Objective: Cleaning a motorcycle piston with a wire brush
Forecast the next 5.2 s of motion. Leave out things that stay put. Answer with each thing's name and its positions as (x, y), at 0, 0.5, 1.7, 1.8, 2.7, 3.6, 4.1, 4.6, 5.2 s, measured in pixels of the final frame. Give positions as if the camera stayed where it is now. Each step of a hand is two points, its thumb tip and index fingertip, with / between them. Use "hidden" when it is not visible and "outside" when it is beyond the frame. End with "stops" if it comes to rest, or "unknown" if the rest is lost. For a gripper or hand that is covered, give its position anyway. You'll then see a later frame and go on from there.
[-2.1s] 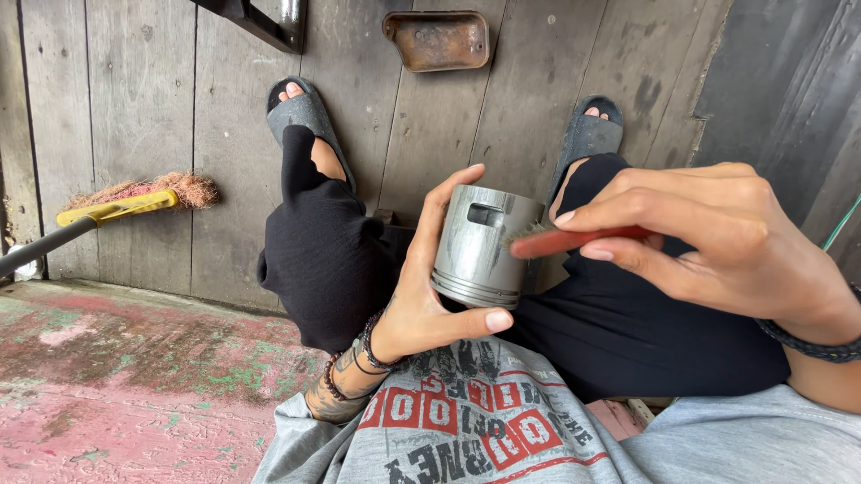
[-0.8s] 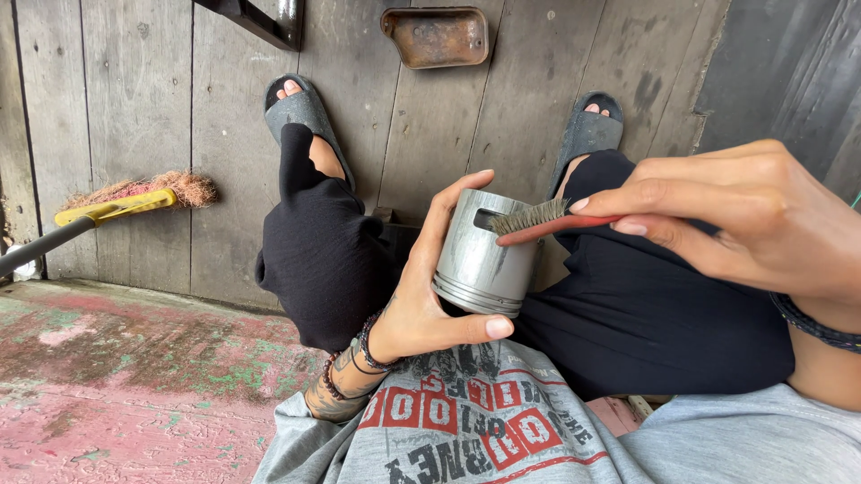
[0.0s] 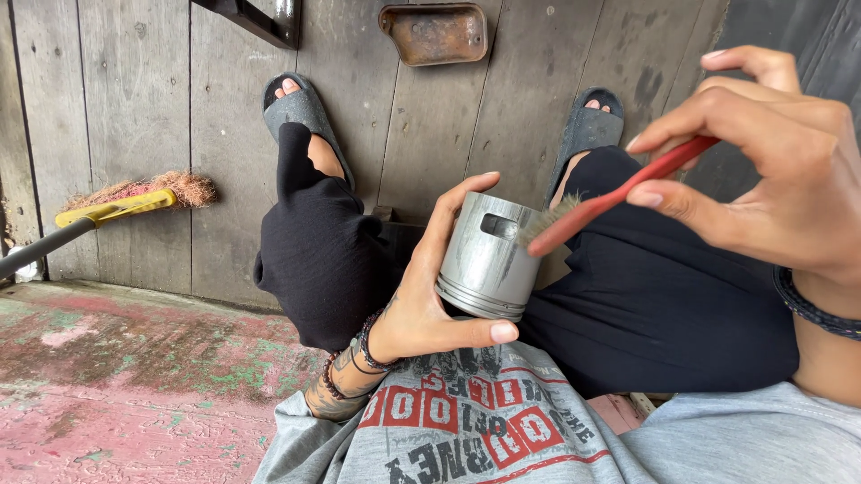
silver metal piston: (491, 257) (492, 258) (488, 256) (492, 260) (489, 257) (487, 244) (482, 238) (485, 230) (488, 228)
red-handled wire brush: (616, 196) (615, 196) (618, 194) (597, 228) (592, 236) (602, 218) (600, 212) (561, 255) (587, 216)
left hand: (513, 329)/(492, 180) (516, 328)/(493, 179) (506, 332)/(485, 171) (507, 338)/(489, 171) (510, 332)/(483, 170) (509, 310)/(453, 155) (518, 304)/(449, 168) (528, 286)/(459, 178) (532, 277)/(468, 177)
right hand: (623, 190)/(642, 147) (613, 189)/(654, 145) (614, 200)/(660, 139) (596, 235)/(639, 170) (595, 238)/(636, 185) (606, 226)/(668, 198) (600, 218)/(664, 199) (566, 261)/(644, 231) (587, 222)/(673, 213)

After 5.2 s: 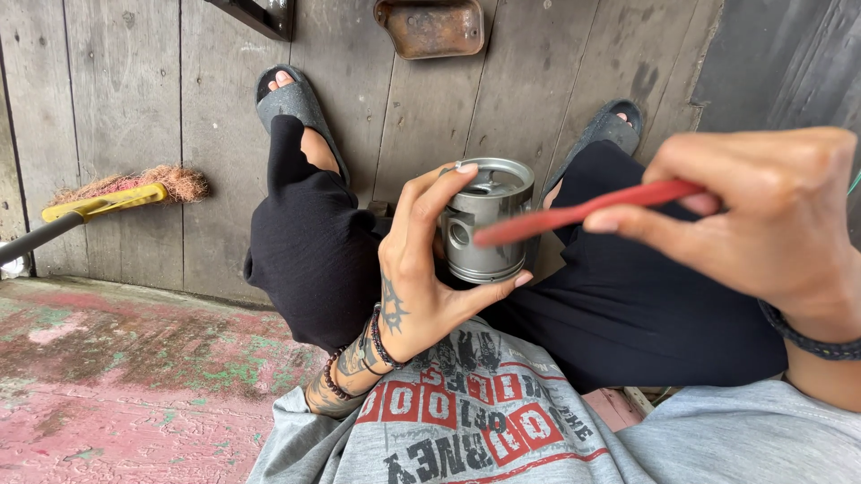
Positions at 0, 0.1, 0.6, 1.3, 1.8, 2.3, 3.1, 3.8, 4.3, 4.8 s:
silver metal piston: (486, 223) (487, 224) (476, 238) (466, 233) (467, 222) (462, 215) (496, 251) (450, 228) (455, 230) (462, 244)
red-handled wire brush: (585, 211) (592, 196) (631, 175) (589, 218) (508, 156) (473, 166) (518, 327) (536, 268) (566, 222) (552, 261)
left hand: (530, 273)/(466, 171) (530, 277)/(469, 172) (501, 310)/(445, 170) (476, 300)/(440, 174) (451, 248)/(413, 170) (445, 242)/(371, 157) (430, 232)/(512, 181) (384, 244)/(411, 144) (388, 222)/(418, 150) (428, 263)/(464, 165)
right hand: (585, 217)/(671, 208) (598, 196)/(676, 196) (634, 174)/(684, 175) (599, 225)/(654, 209) (521, 225)/(521, 142) (487, 269)/(467, 173) (580, 215)/(515, 234) (571, 246)/(628, 228) (598, 216)/(638, 207) (584, 249)/(630, 232)

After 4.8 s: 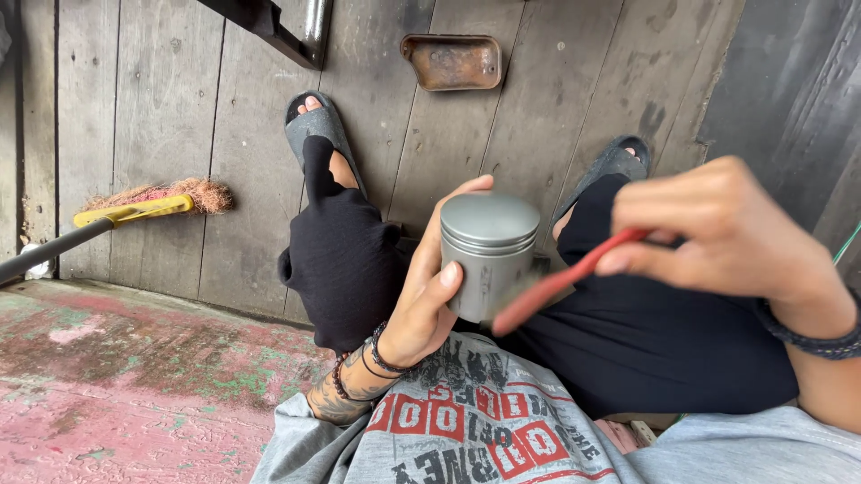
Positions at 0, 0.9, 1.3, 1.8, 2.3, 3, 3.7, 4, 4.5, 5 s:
silver metal piston: (487, 255) (499, 264) (498, 266) (510, 275) (510, 272) (506, 262) (505, 253) (501, 248) (493, 255) (486, 252)
red-handled wire brush: (568, 277) (593, 257) (599, 250) (578, 294) (574, 297) (610, 259) (628, 236) (584, 272) (597, 251) (592, 244)
left hand: (459, 268)/(489, 185) (427, 255)/(492, 191) (418, 255)/(495, 195) (438, 251)/(520, 209) (439, 251)/(516, 209) (455, 248)/(498, 197) (472, 261)/(489, 184) (473, 259)/(490, 189) (475, 280)/(491, 195) (463, 275)/(477, 185)
right hand: (599, 267)/(642, 253) (611, 238)/(638, 201) (617, 234)/(642, 197) (593, 285)/(623, 234) (592, 285)/(628, 235) (624, 249)/(680, 213) (650, 229)/(697, 192) (600, 266)/(650, 232) (612, 250)/(673, 234) (612, 245)/(664, 232)

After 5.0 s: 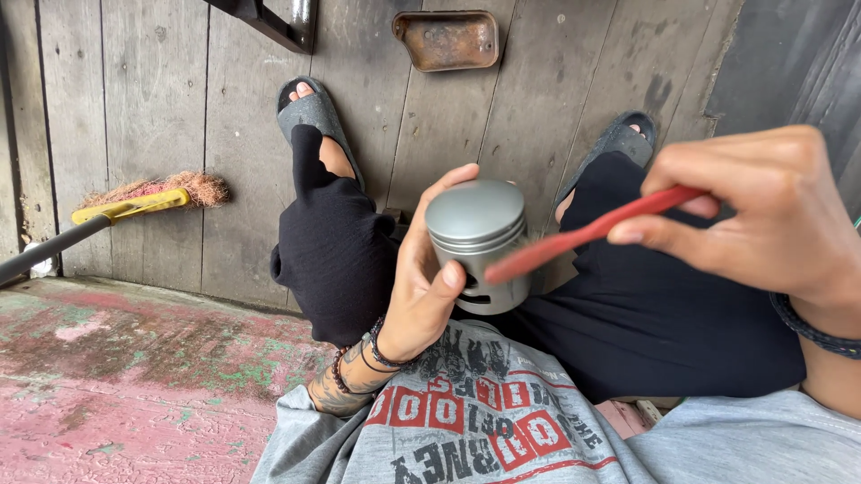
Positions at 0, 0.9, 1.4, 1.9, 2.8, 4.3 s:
silver metal piston: (479, 245) (484, 266) (473, 269) (465, 259) (448, 270) (453, 266)
red-handled wire brush: (592, 233) (568, 254) (570, 233) (537, 296) (532, 289) (534, 287)
left hand: (453, 272)/(469, 173) (431, 261)/(496, 191) (417, 255)/(491, 195) (402, 234)/(482, 189) (386, 221)/(484, 202) (403, 234)/(473, 197)
right hand: (612, 234)/(668, 218) (595, 238)/(622, 217) (593, 218)/(631, 200) (558, 286)/(614, 255) (559, 282)/(612, 252) (560, 280)/(620, 256)

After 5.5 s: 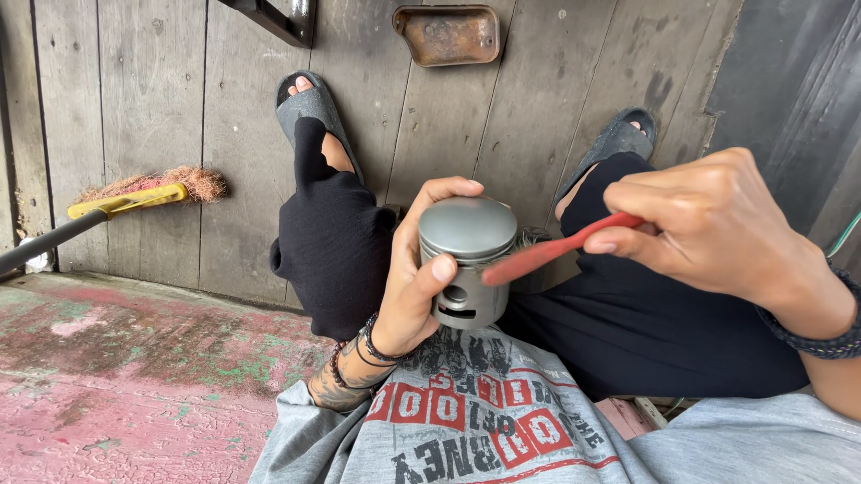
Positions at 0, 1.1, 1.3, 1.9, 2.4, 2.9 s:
silver metal piston: (467, 259) (489, 251) (493, 256) (485, 243) (486, 261) (483, 259)
red-handled wire brush: (565, 245) (577, 226) (589, 215) (555, 267) (583, 244) (593, 230)
left hand: (451, 264)/(476, 191) (458, 264)/(475, 166) (474, 281)/(478, 172) (483, 290)/(470, 169) (464, 291)/(482, 177) (458, 281)/(473, 172)
right hand: (595, 241)/(649, 224) (589, 223)/(614, 180) (600, 211)/(627, 171) (571, 258)/(606, 205) (593, 238)/(622, 199) (601, 229)/(642, 190)

